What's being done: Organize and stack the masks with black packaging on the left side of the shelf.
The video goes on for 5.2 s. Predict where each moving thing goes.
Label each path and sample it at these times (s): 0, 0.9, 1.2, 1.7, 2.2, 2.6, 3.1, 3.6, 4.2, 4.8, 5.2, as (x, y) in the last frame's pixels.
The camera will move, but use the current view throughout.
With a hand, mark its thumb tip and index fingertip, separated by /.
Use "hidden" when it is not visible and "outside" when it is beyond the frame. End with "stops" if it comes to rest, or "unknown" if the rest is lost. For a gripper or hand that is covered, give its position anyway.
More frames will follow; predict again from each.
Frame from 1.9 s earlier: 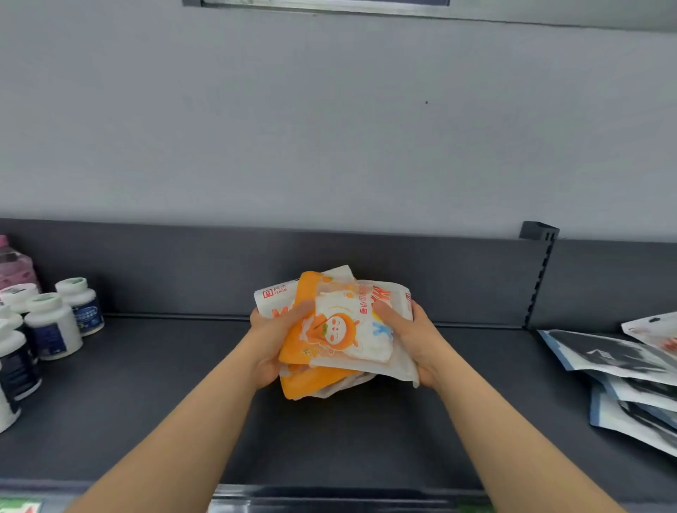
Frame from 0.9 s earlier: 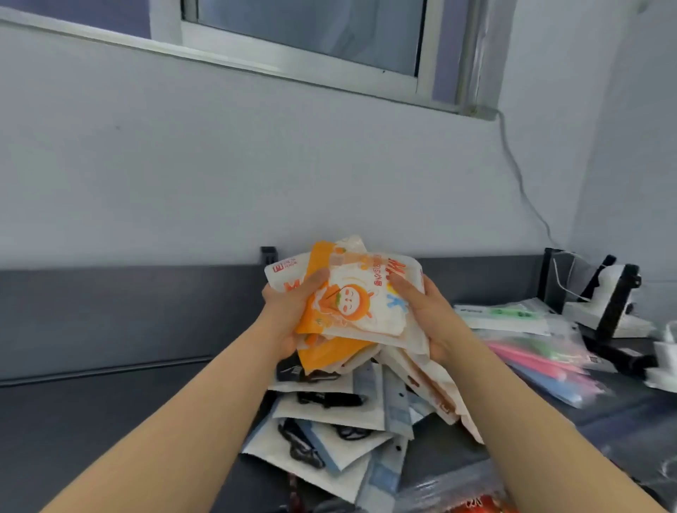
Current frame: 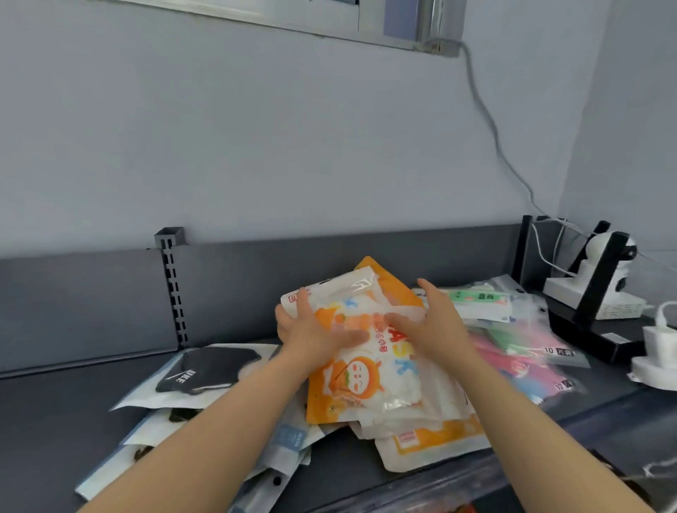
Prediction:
bunch of orange mask packs: (365, 360) (374, 352) (376, 374) (377, 406) (399, 399) stops
stack of black mask packs: (201, 379) (201, 379) (201, 379) (201, 379) (201, 379) (211, 377) (215, 390) (189, 391) (183, 399) (129, 413) (98, 422)
left hand: (368, 325)/(299, 288) (372, 374)/(340, 318) (377, 389)/(335, 330) (357, 404)/(320, 340) (173, 370)/(137, 351) (172, 382)/(157, 388) (192, 375)/(141, 401) (138, 429)/(137, 421) (142, 399)/(118, 419) (66, 458)/(92, 409) (47, 456)/(64, 438)
right hand: (383, 314)/(419, 276) (393, 347)/(433, 303) (402, 368)/(440, 314) (365, 382)/(399, 319) (272, 376)/(277, 338) (270, 372)/(275, 346) (298, 346)/(296, 325) (277, 362)/(263, 344) (285, 381)/(282, 395) (259, 388)/(254, 369) (251, 401)/(262, 373)

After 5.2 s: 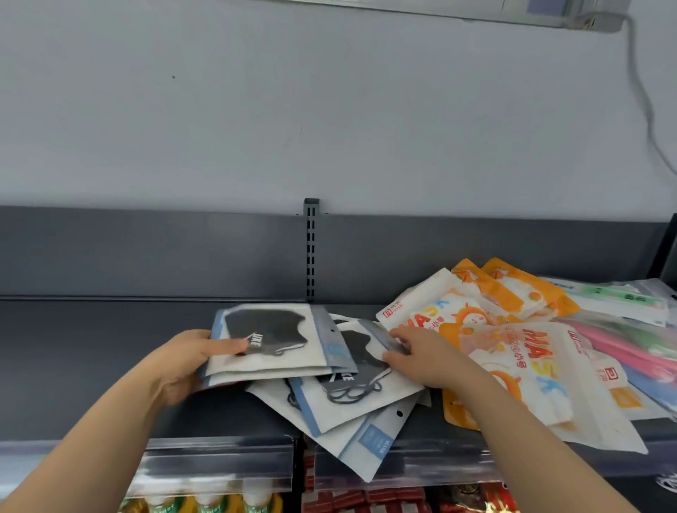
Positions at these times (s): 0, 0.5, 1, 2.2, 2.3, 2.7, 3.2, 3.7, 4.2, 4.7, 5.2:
stack of black mask packs: (275, 341) (307, 325) (299, 278) (250, 292) (242, 288) (216, 268) (220, 251) (191, 264) (223, 295) (213, 309) (240, 318)
black mask pack: (344, 428) (344, 428) (344, 428) (332, 392) (330, 393) (311, 319) (255, 315) (241, 306) (220, 301) (216, 312) (243, 321)
black mask pack: hidden hidden (340, 329) (340, 329) (340, 329) (340, 329) (340, 329) (340, 329) (340, 329) (296, 345) (241, 300)
left hand: (250, 355)/(249, 347) (280, 355)/(258, 323) (300, 322)/(233, 278) (237, 307)/(228, 273) (231, 306)/(219, 276) (210, 275)/(193, 250) (259, 282)/(246, 261) (211, 316)/(215, 286) (215, 301)/(184, 268) (205, 298)/(171, 276) (216, 288)/(210, 277)
right hand: (382, 350)/(385, 330) (382, 299)/(386, 278) (353, 288)/(368, 248) (354, 378)/(370, 309) (357, 377)/(371, 318) (364, 287)/(344, 263) (287, 264)/(277, 245) (314, 299)/(347, 266) (297, 305)/(308, 267) (340, 370)/(342, 307) (343, 316)/(322, 293)

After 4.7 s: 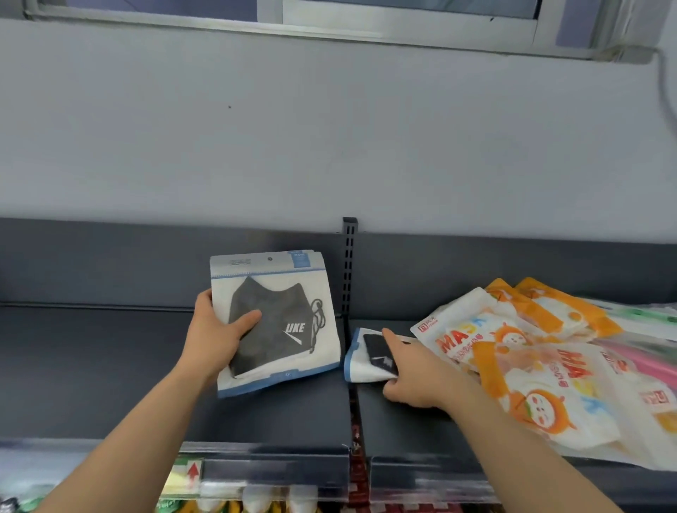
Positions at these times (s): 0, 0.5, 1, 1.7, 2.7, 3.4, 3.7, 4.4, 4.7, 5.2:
stack of black mask packs: (275, 320) (297, 330) (296, 318) (348, 306) (328, 294) (110, 323) outside outside outside (16, 276)
black mask pack: (275, 324) (300, 333) hidden hidden hidden hidden hidden hidden hidden hidden
black mask pack: (376, 355) (370, 311) (368, 319) (367, 298) (365, 278) outside outside outside outside outside
left hand: (258, 310)/(225, 289) (267, 301)/(260, 290) (315, 309)/(293, 292) (314, 317)/(295, 280) (296, 308)/(283, 287) (56, 340)/(1, 301) outside outside outside outside
right hand: (385, 384)/(383, 322) (389, 331)/(374, 309) (374, 345)/(359, 338) (376, 324)/(375, 299) (369, 296)/(362, 284) (168, 318)/(164, 282) (48, 320)/(44, 284) (37, 279)/(48, 256) (45, 281)/(52, 259) (59, 284)/(71, 264)

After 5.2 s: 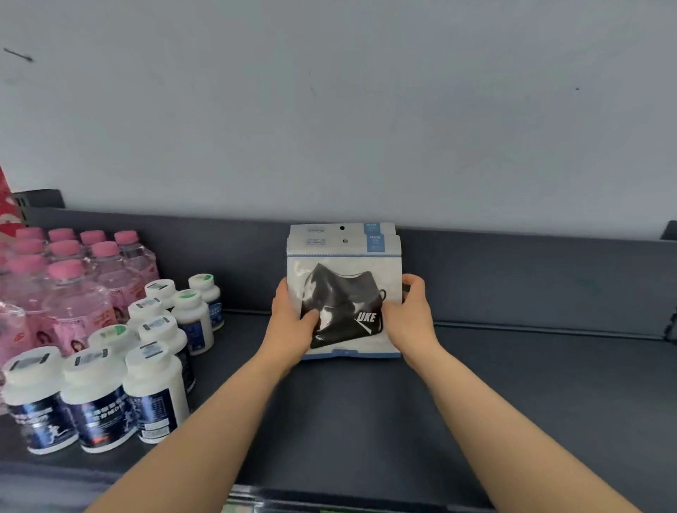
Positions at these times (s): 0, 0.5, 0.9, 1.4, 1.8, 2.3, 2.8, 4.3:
stack of black mask packs: (345, 291) (364, 291) (367, 301) (350, 319) (345, 365) (353, 347) (355, 303) (363, 272)
black mask pack: (345, 297) (363, 300) (367, 308) (345, 333) (342, 375) (347, 360) (344, 315) (354, 296)
left hand: (313, 312)/(303, 276) (335, 309)/(321, 271) (341, 308)/(327, 278) (320, 311)/(306, 288) (310, 330)/(276, 309) (326, 334)/(286, 293) (326, 296)/(288, 249) (337, 279)/(284, 227)
right hand: (391, 300)/(396, 277) (410, 305)/(416, 282) (410, 311)/(416, 291) (394, 317)/(429, 299) (399, 326)/(422, 318) (404, 346)/(400, 325) (406, 315)/(418, 271) (400, 274)/(428, 230)

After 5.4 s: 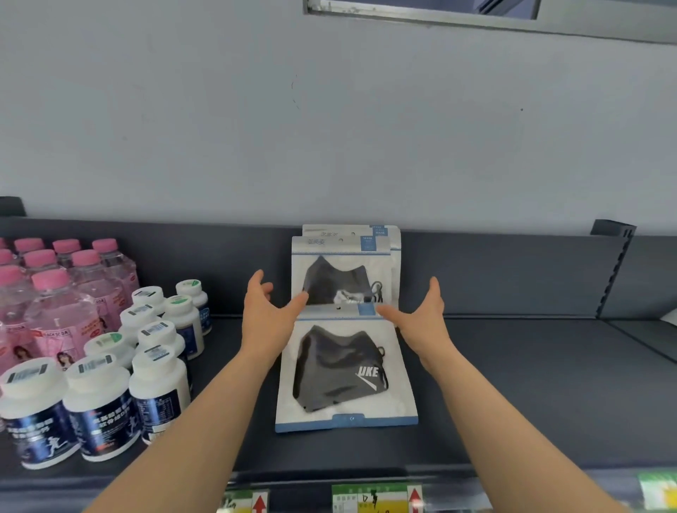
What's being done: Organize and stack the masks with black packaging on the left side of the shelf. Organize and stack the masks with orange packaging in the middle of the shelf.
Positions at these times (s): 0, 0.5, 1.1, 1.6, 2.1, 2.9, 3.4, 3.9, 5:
bunch of orange mask packs: (671, 317) (671, 317) (671, 317) (671, 317) outside outside (650, 347) (627, 352) (661, 307)
left hand: (305, 292)/(260, 268) (322, 304)/(309, 280) (591, 346)/(573, 318) outside outside outside outside outside/(631, 315) outside
right hand: (377, 304)/(433, 276) (410, 329)/(439, 302) outside outside outside outside outside outside outside

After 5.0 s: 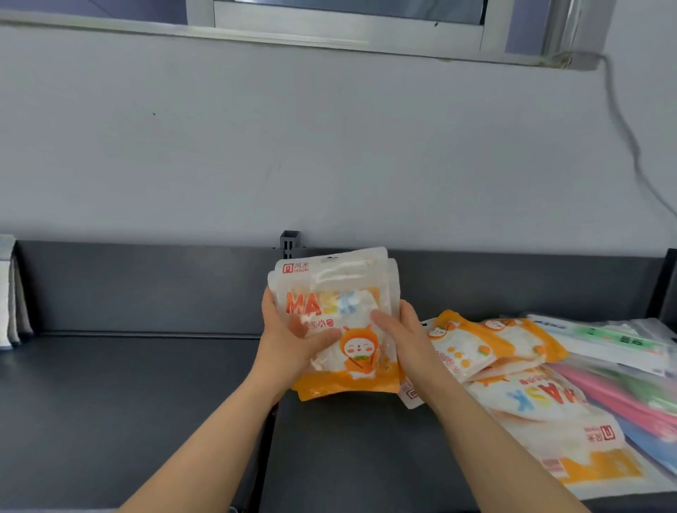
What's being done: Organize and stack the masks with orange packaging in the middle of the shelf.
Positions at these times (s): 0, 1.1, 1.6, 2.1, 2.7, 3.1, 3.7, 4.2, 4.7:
bunch of orange mask packs: (336, 326) (319, 329) (320, 321) (301, 300) (330, 308) (343, 315) (341, 314) (327, 318) (265, 327)
orange mask pack: (457, 351) (429, 334) (391, 317) (342, 317) (334, 334) (342, 340) (343, 326) (329, 322) (267, 330)
left hand: (341, 336)/(287, 281) (328, 333)/(283, 293) (343, 323)/(278, 291) (331, 325)/(261, 280) (319, 325)/(290, 285) (325, 329)/(311, 290) (340, 330)/(309, 293) (319, 314)/(288, 299) (240, 317)/(223, 320)
right hand: (370, 310)/(376, 300) (435, 328)/(459, 309) (408, 319)/(474, 321) (360, 335)/(396, 309) (338, 329)/(357, 297) (349, 341)/(366, 297) (359, 335)/(374, 298) (346, 316)/(354, 306) (294, 310)/(300, 304)

